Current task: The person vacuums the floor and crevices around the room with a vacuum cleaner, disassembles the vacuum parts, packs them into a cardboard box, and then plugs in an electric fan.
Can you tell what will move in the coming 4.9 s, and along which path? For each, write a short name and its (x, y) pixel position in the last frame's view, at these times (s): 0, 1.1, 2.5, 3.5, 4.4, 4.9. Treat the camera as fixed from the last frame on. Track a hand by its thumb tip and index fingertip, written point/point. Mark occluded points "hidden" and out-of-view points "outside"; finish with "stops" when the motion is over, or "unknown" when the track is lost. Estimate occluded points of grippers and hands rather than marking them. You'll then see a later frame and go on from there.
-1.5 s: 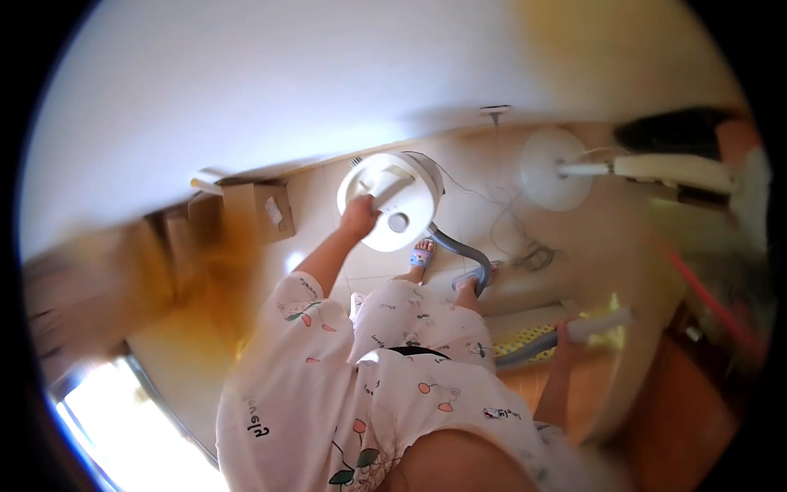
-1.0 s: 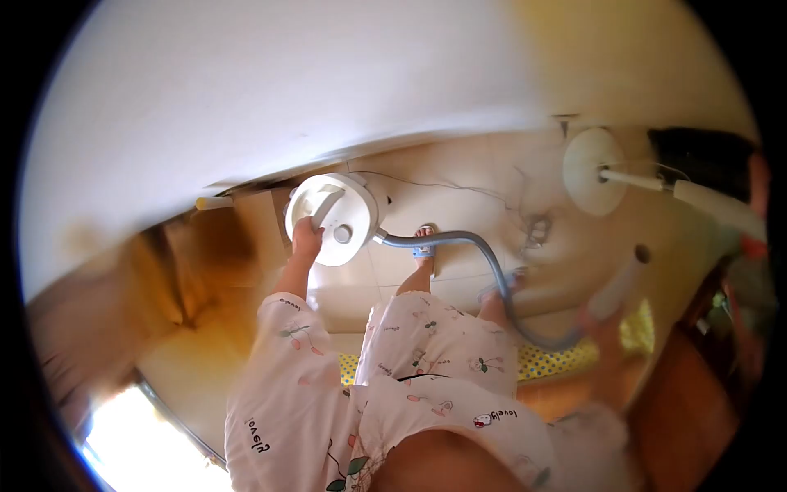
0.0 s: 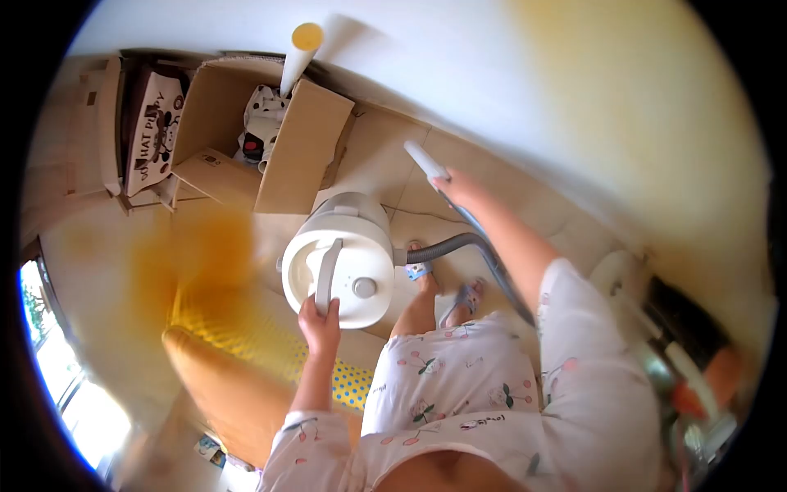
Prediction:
white canister vacuum cleaner: (339, 264) (354, 226) (394, 165) (404, 146) stops
gray ribbed vacuum hose: (489, 256) (438, 220) (495, 263) (555, 333) (573, 322) (588, 415)
gray vacuum power cord with plug: (525, 276) (525, 276) (525, 276) (516, 228) (489, 326) (471, 304)
left hand: (336, 303)/(324, 297) (344, 258)/(333, 254) (391, 166)/(381, 167) (532, 236)/(524, 228) (499, 296)/(495, 306) unknown
right hand: (434, 181)/(440, 183) (391, 136)/(400, 129) (537, 260)/(541, 257) (580, 241)/(595, 230) (551, 337)/(550, 340) (507, 371)/(517, 350)

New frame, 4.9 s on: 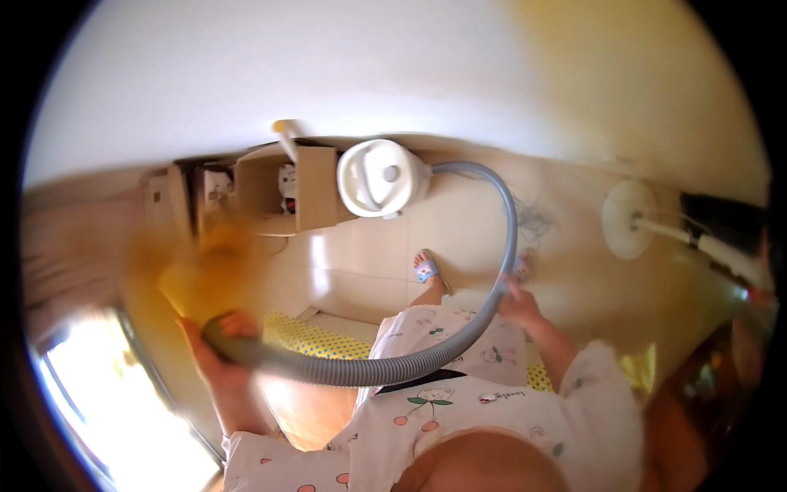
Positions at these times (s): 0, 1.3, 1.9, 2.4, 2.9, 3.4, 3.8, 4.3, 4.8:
gray ribbed vacuum hose: (499, 289) (264, 256) (273, 180) (389, 252) (415, 272) (420, 269) (406, 261) (389, 250) (276, 198)
gray vacuum power cord with plug: (510, 287) (254, 235) (291, 185) (446, 188) (439, 168) (444, 175) (450, 175) (558, 203) hidden
left hand: (184, 309)/(219, 310) (267, 198)/(281, 204) (268, 184)/(269, 188) (300, 225)/(282, 244) (365, 176)/(343, 147) (389, 164)/(392, 135) (383, 169)/(388, 138) (378, 270)/(377, 249) (280, 243)/(275, 228)
right hand: (498, 308)/(505, 289) (242, 241)/(242, 224) (282, 191)/(289, 183) (437, 188)/(442, 187) (443, 156)/(439, 150) (434, 163)/(434, 153) (459, 160)/(460, 152) (540, 193)/(555, 182) (392, 149)/(439, 114)

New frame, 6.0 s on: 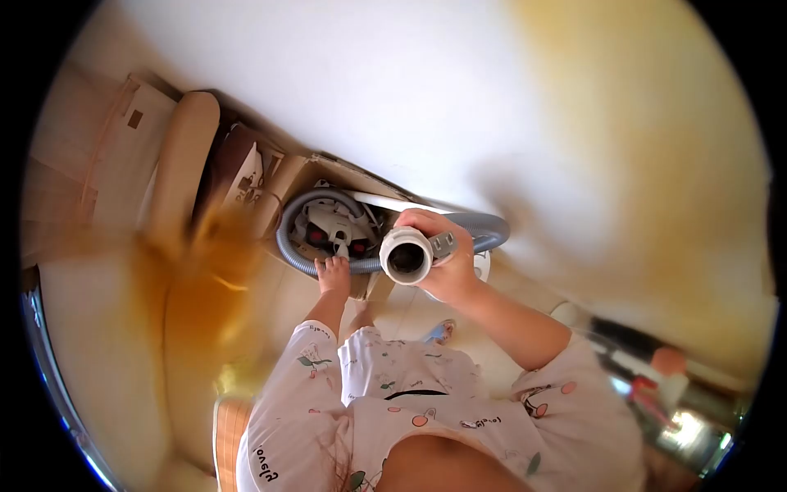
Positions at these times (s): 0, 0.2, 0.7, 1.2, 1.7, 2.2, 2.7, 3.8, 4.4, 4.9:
gray ribbed vacuum hose: (366, 266) (357, 288) (378, 312) (434, 354) (469, 331) (528, 326) (497, 320) (465, 356) (462, 351) (457, 350)
gray vacuum power cord with plug: (443, 244) (433, 268) (471, 290) (514, 317) (548, 310) (561, 338) (554, 343) (537, 369) stops
left hand: (344, 271)/(340, 259) (339, 289)/(335, 273) (362, 298)/(359, 275) (449, 341)/(462, 318) (464, 321)/(470, 299) (584, 332)/(591, 321) (560, 345)/(556, 339) (533, 374)/(539, 369) (534, 362)/(535, 362) (547, 351)/(550, 350)
right hand: (391, 266)/(399, 234) (382, 288)/(388, 256) (424, 305)/(438, 270) (484, 327)/(504, 300) (540, 311)/(543, 309) (554, 339)/(561, 323) (544, 341)/(555, 324) (523, 365)/(537, 348) stops

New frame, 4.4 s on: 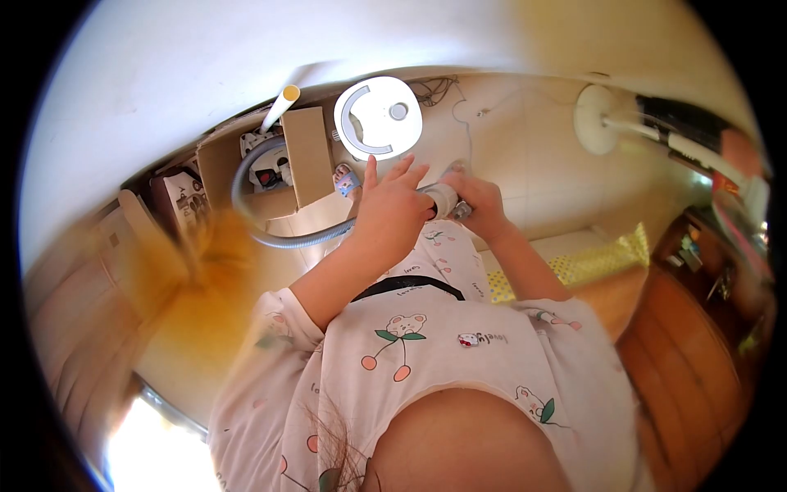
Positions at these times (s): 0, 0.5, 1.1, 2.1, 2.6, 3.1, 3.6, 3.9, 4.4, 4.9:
gray ribbed vacuum hose: (322, 236) (320, 236) (356, 218) (224, 302) (235, 259) (227, 295) (283, 243) (313, 232) (313, 227) (305, 216)
gray vacuum power cord with plug: (461, 210) (464, 207) (461, 207) (105, 330) (131, 286) (137, 261) (221, 194) (270, 126) (331, 173) (250, 183)
left hand: (423, 212)/(426, 210) (408, 197)/(409, 194) (308, 181)/(307, 176) (297, 284)/(296, 279) (262, 250)/(262, 247) (226, 282)/(225, 279) (259, 218)/(259, 215) (278, 221)/(277, 217) (278, 214)/(280, 210) (292, 202)/(293, 201)
right hand: (444, 208)/(445, 183) (442, 204)/(446, 179) (440, 203)/(444, 176) (76, 290)/(89, 88) (132, 264)/(129, 181) (155, 235)/(145, 216) (237, 183)/(222, 177) (265, 161)/(266, 157) (357, 169)/(341, 155) (268, 174)/(256, 151)

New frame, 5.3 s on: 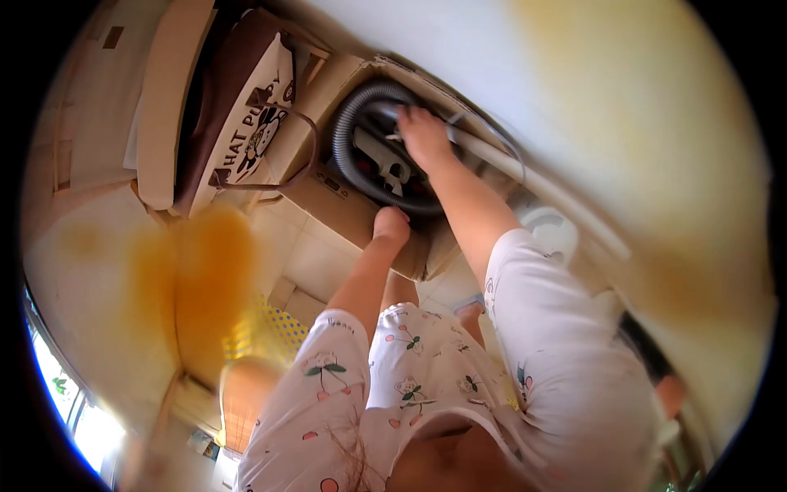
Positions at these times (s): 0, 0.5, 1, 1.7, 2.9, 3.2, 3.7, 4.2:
gray ribbed vacuum hose: (375, 187) (406, 124) (441, 176) stops
gray vacuum power cord with plug: (473, 123) (444, 198) (570, 331) (590, 233) (544, 255) stops
left hand: (400, 218)/(406, 218) (376, 256)/(383, 254) (468, 316)/(473, 314) (496, 297)/(499, 296) (515, 333)/(518, 330) (495, 351)/(498, 348) (287, 391)/(289, 387) (198, 350)/(198, 347)
right hand: (413, 126)/(407, 109) (445, 180)/(445, 149) (552, 312)/(560, 299) (573, 222)/(573, 224) (553, 304)/(547, 304) (538, 357)/(534, 357) (504, 347)/(506, 339) (304, 239)/(346, 196)

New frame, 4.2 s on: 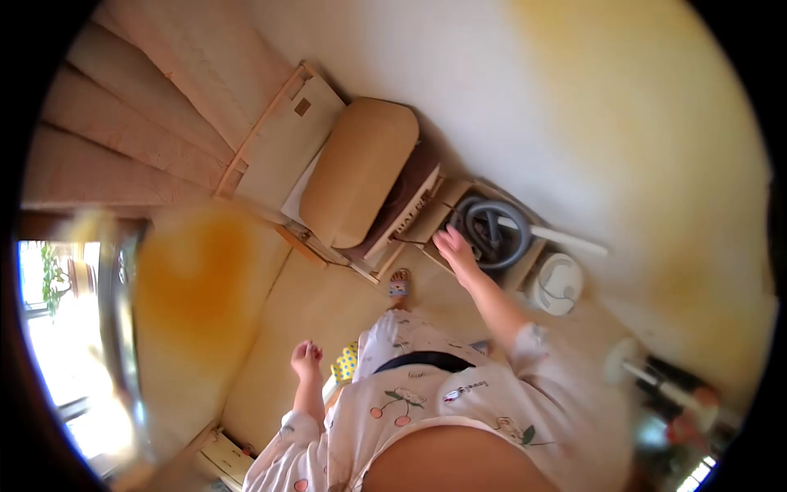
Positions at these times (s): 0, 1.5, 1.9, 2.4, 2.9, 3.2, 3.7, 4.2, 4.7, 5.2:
flat brown cardboard sheet: (358, 172) (501, 212) (504, 214) (503, 203) stops
white fan plug and cord: (582, 295) (582, 295) (582, 295) (582, 295) (582, 295) (582, 295) (582, 295) (584, 294) (655, 312) (663, 314)
left hand: (311, 343)/(311, 341) (283, 245)/(286, 244) (315, 240)/(317, 238) (397, 222)/(398, 224) (581, 257)/(579, 258) (668, 321)/(667, 321) (601, 342)/(601, 342) (590, 340)/(590, 341) stops
right hand: (440, 240)/(451, 230) (482, 249)/(480, 247) (481, 238)/(480, 239) (522, 368)/(516, 369) (539, 408)/(536, 408) (567, 419)/(563, 419) (594, 358)/(593, 357) (580, 301)/(577, 300) (648, 312)/(649, 312) (657, 314)/(659, 314)

